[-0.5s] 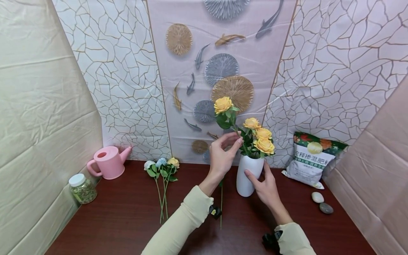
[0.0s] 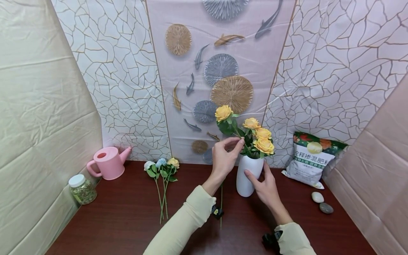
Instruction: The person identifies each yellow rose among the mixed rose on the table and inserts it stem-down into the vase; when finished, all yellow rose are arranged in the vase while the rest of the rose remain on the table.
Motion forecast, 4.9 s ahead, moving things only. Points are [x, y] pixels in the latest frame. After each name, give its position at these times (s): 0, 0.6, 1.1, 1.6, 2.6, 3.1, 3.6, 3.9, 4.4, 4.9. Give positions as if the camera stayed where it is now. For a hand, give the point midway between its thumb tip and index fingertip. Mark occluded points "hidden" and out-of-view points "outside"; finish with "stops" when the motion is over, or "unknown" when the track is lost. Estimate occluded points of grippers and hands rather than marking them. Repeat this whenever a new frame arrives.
yellow rose: [224, 113] [232, 113] [242, 121] [246, 123] stops
left hand: [247, 140] [249, 143] [250, 145] [249, 146] [224, 153] [188, 161] [173, 169] [172, 175] [172, 180] [175, 180]

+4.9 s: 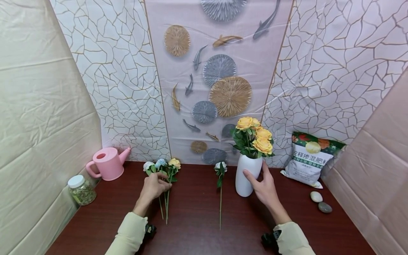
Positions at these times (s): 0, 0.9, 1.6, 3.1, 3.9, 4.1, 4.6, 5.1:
yellow rose: [174, 164] [191, 149] [187, 125] [221, 111] [233, 126] [232, 128] [236, 131] [239, 131]
left hand: [174, 181] [190, 175] [203, 155] [239, 137] [250, 149] [250, 149] [252, 151] [250, 146]

